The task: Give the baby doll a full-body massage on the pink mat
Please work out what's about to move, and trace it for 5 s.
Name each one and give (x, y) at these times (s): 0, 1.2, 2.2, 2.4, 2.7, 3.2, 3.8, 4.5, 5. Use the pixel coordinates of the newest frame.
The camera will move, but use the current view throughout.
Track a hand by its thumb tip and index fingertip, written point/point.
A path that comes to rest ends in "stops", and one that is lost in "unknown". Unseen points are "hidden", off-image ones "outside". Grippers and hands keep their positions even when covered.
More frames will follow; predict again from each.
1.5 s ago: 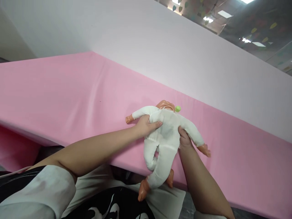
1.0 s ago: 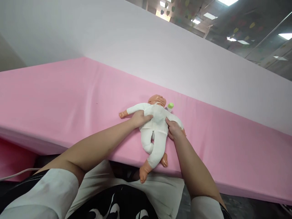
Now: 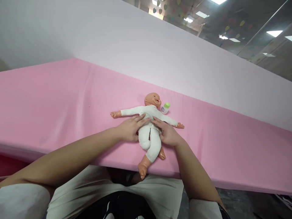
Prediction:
left hand: (141, 136)/(149, 119) (134, 132)/(142, 127) (151, 96)/(148, 93) (150, 97)/(148, 94) (151, 97)/(148, 94) (148, 96)/(148, 94) (151, 95)/(150, 93) stops
right hand: (159, 134)/(150, 121) (150, 133)/(145, 121) unknown

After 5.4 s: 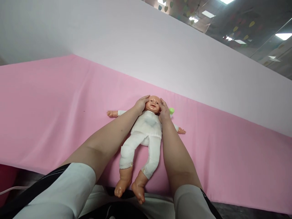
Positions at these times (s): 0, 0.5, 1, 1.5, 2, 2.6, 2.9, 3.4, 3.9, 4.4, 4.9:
left hand: (151, 99)/(151, 95) (154, 100)/(153, 97) (150, 100)/(151, 96) (153, 102)/(151, 97) (149, 100)/(150, 96) (154, 101)/(152, 97) (150, 99)/(151, 96) (154, 102)/(152, 98) (148, 98)/(151, 98) (144, 108)/(147, 104) (152, 109)/(150, 103)
right hand: (159, 103)/(160, 99) (156, 101)/(160, 100) (159, 103)/(160, 99) (156, 101)/(160, 100) (160, 102)/(160, 99) (156, 101)/(160, 100) (160, 102)/(160, 100) (155, 102)/(160, 100) (161, 102)/(160, 100) (158, 108)/(158, 108) (151, 109)/(158, 108)

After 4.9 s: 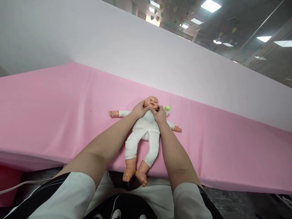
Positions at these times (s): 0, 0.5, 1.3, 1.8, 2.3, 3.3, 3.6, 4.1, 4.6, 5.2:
left hand: (151, 107)/(149, 103) (145, 102)/(148, 102) (147, 105)/(146, 104) (150, 107)/(146, 103) (148, 105)/(146, 104) (148, 105)/(146, 104) (145, 103)/(146, 102) (150, 107)/(146, 105) (148, 104)/(146, 105) (150, 107)/(147, 105)
right hand: (150, 108)/(156, 107) (157, 106)/(155, 106) (154, 107)/(156, 105) (152, 107)/(156, 105) (155, 106)/(156, 105) (153, 107)/(156, 105) (158, 105)/(156, 106) (151, 107)/(156, 106) (155, 106)/(156, 105) (151, 107)/(156, 105)

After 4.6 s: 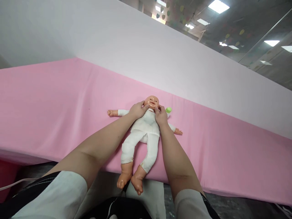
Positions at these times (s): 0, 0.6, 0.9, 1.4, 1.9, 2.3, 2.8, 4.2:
left hand: (149, 105)/(147, 105) (151, 107)/(148, 105) (149, 105)/(148, 104) (148, 103)/(148, 104) (151, 106)/(148, 104) (147, 103)/(148, 103) (149, 104)/(148, 104) (152, 92)/(161, 102)
right hand: (156, 107)/(157, 105) (152, 108)/(157, 106) (155, 107)/(157, 105) (159, 106)/(158, 106) (153, 108)/(157, 105) (159, 107)/(158, 105) (151, 110)/(156, 106) (162, 117)/(166, 106)

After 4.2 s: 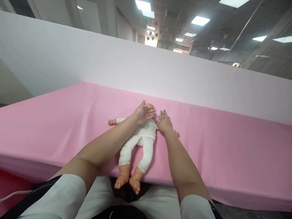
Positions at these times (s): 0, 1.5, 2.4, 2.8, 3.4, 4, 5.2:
left hand: (144, 100)/(154, 107) (126, 103)/(143, 106) (133, 107)/(147, 108) (124, 104)/(138, 106) (137, 107)/(147, 109) (128, 105)/(139, 105) (141, 116)/(142, 117)
right hand: (158, 121)/(161, 111) (131, 130)/(134, 115) (133, 130)/(137, 115) (125, 140)/(128, 120) (132, 130)/(136, 114) (127, 136)/(129, 119) (142, 127)/(140, 125)

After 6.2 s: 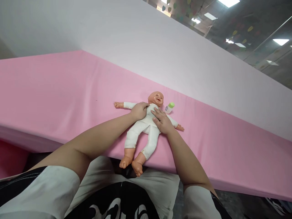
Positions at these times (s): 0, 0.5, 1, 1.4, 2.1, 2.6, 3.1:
left hand: (145, 107)/(150, 106) (157, 136)/(163, 139) (151, 110)/(152, 106) (146, 107)/(148, 108) (151, 113)/(154, 111) (158, 135)/(163, 129) (145, 107)/(144, 107)
right hand: (153, 118)/(151, 111) (164, 118)/(158, 110) (160, 115)/(158, 110) (139, 138)/(134, 125) (162, 114)/(160, 114) (164, 116)/(161, 117) (163, 116)/(160, 114)

